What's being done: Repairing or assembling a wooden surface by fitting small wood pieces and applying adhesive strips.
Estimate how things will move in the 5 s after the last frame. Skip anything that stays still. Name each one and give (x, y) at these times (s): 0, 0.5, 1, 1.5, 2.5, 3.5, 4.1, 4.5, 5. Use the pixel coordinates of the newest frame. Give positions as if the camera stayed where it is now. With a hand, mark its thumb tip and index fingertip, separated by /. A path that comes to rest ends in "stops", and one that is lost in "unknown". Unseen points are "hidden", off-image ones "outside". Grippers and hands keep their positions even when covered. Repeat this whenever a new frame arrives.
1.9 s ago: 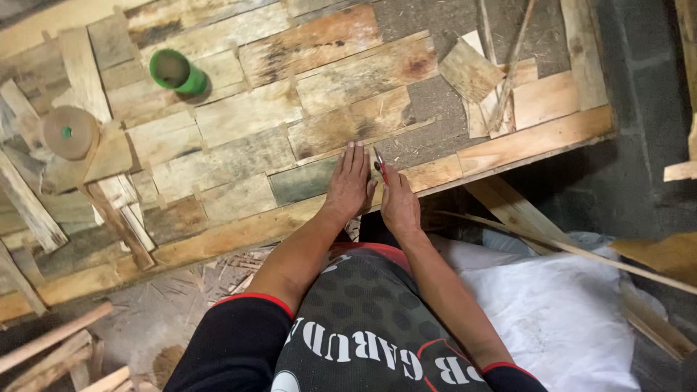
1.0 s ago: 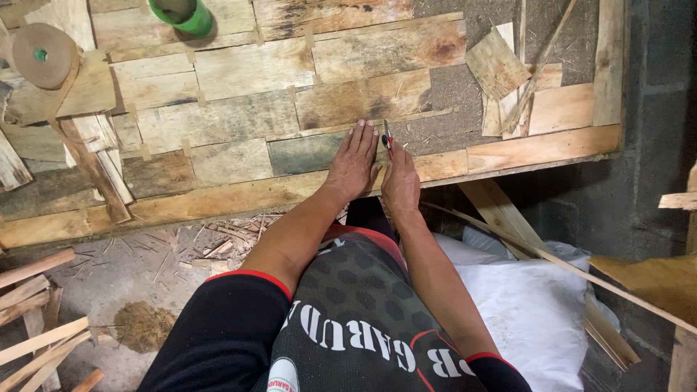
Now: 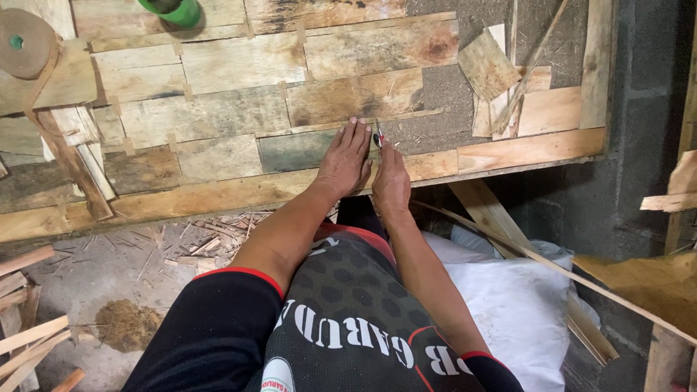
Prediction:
red utility knife: (380, 139) (378, 138) (375, 136) (375, 136) (376, 130) (375, 126) stops
left hand: (370, 162)/(367, 126) (369, 159)/(367, 125) (367, 153)/(364, 121) (367, 153)/(365, 118) (367, 148)/(364, 113) (367, 141)/(363, 106) stops
right hand: (382, 161)/(385, 140) (382, 159)/(384, 139) (380, 159)/(379, 139) (382, 157)/(380, 136) (380, 150)/(381, 127) (380, 145)/(378, 125) stops

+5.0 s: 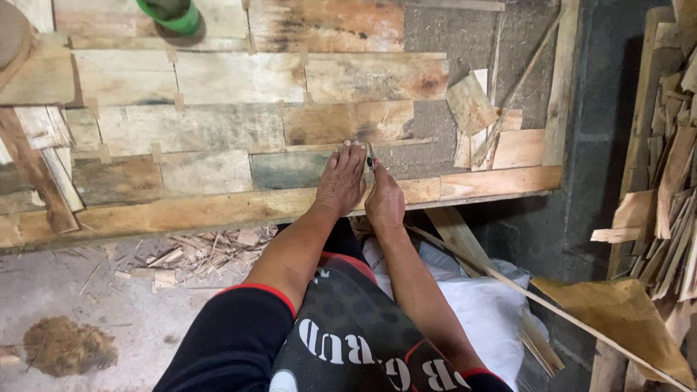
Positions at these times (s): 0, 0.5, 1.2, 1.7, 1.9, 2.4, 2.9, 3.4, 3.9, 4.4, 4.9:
red utility knife: (372, 162) (372, 164) (426, 158) (442, 133) (450, 129) (459, 151) (461, 143) (379, 165) (378, 163) (380, 163) (390, 170)
right hand: (376, 180)/(376, 162) (378, 182)/(377, 163) (419, 168)/(424, 157) (433, 145)/(439, 133) (434, 139)/(443, 128) (435, 158)/(441, 155) (449, 148)/(466, 131) (382, 179)/(384, 157) (381, 179)/(382, 158) (384, 175)/(382, 154) (389, 182)/(397, 162)

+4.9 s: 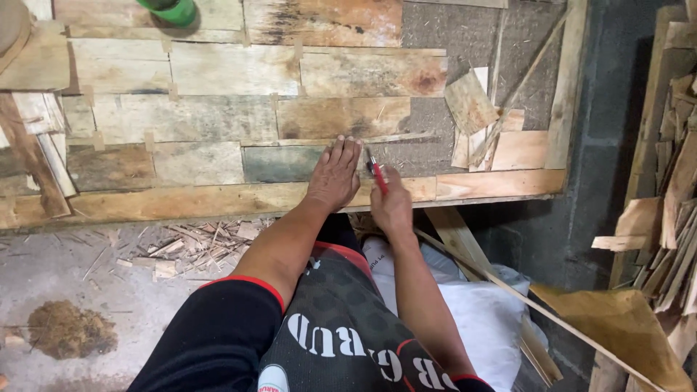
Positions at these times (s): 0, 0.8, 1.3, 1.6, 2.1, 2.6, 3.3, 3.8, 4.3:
red utility knife: (377, 173) (433, 155) (537, 154) (457, 149) (441, 129) (444, 139) stops
thin wood veneer offcut: (400, 137) (389, 158) hidden hidden hidden hidden hidden hidden hidden
left hand: (356, 175)/(357, 140) (354, 174)/(355, 140) (356, 170)/(358, 139) (359, 169)/(357, 140) (359, 172)/(357, 141) (348, 170)/(357, 132) (297, 169)/(271, 136) (298, 167)/(277, 134) (302, 164)/(280, 132)
right hand: (377, 185)/(386, 165) (419, 166)/(424, 166) (522, 152)/(538, 156) (450, 152)/(466, 147) (430, 147)/(458, 123) (357, 165)/(355, 136) stops

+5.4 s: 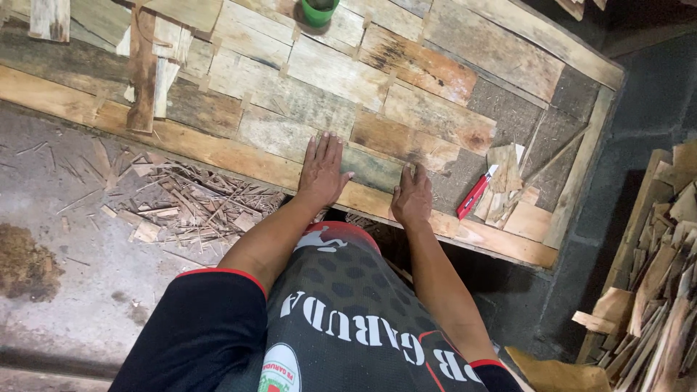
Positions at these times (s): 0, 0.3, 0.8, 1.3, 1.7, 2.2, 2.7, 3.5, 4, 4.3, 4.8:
left hand: (352, 173)/(339, 138) (351, 173)/(340, 138) (353, 176)/(343, 141) (349, 178)/(338, 139) (350, 177)/(337, 138) (331, 185)/(319, 148) (274, 240)/(268, 245) (281, 142)/(277, 138) (285, 121)/(287, 108) (286, 120)/(286, 123) (284, 124)/(287, 126)
right hand: (397, 188)/(407, 165) (398, 188)/(408, 165) (398, 188)/(409, 164) (407, 197)/(425, 176) (384, 252)/(392, 239) (370, 259)/(371, 253) (390, 250)/(386, 252) (403, 215)/(402, 209) (368, 206)/(369, 198) (340, 196)/(341, 191) (317, 189)/(321, 183)

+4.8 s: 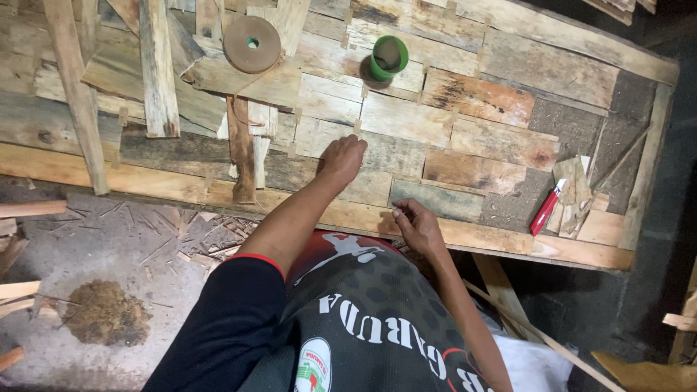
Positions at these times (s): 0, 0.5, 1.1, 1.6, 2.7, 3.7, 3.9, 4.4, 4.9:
small piece of brown paper tape: (358, 137) (356, 138) (368, 134) (361, 72) (357, 29) (363, 32) (362, 32) (359, 37) (359, 42)
left hand: (352, 154)/(355, 155) (354, 151)/(354, 154) (363, 134)/(367, 132) (363, 75)/(360, 62) (341, 28)/(332, 15) (351, 30)/(337, 41) (353, 24)/(339, 15) (355, 37)/(340, 10) (353, 40)/(344, 16)
right hand: (395, 211)/(395, 205) (384, 194)/(385, 185) (373, 130)/(370, 126) (371, 77)/(372, 70) (366, 28)/(372, 22) (373, 31)/(381, 31) (373, 32)/(384, 26) (373, 34)/(391, 29) (368, 38)/(376, 41)

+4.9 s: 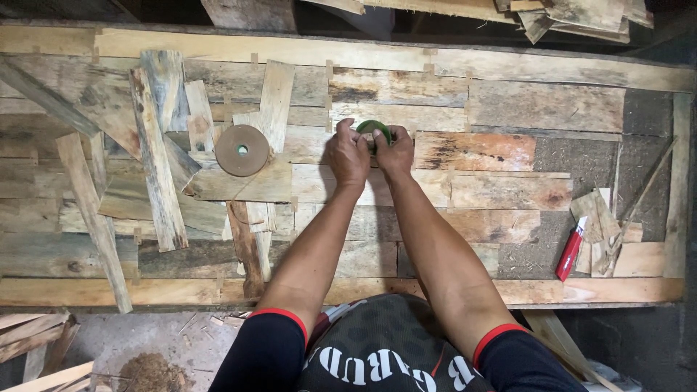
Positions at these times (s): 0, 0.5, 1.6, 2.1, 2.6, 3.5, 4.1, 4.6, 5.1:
small piece of brown paper tape: (367, 137) (366, 206) (429, 273) (423, 260) (419, 259) (415, 258) stops
left hand: (361, 137)/(350, 120) (362, 206)/(361, 200) (408, 304)/(402, 294) (422, 319)/(408, 287) (420, 307)/(407, 277) (418, 302)/(408, 269) stops
right hand: (375, 132)/(384, 131) (369, 208)/(370, 207) (434, 272)/(432, 272) (424, 255)/(428, 257) (423, 254)/(425, 256) (415, 253)/(422, 257) (411, 256)/(418, 255) (411, 256)/(421, 254) (409, 250)/(424, 249)

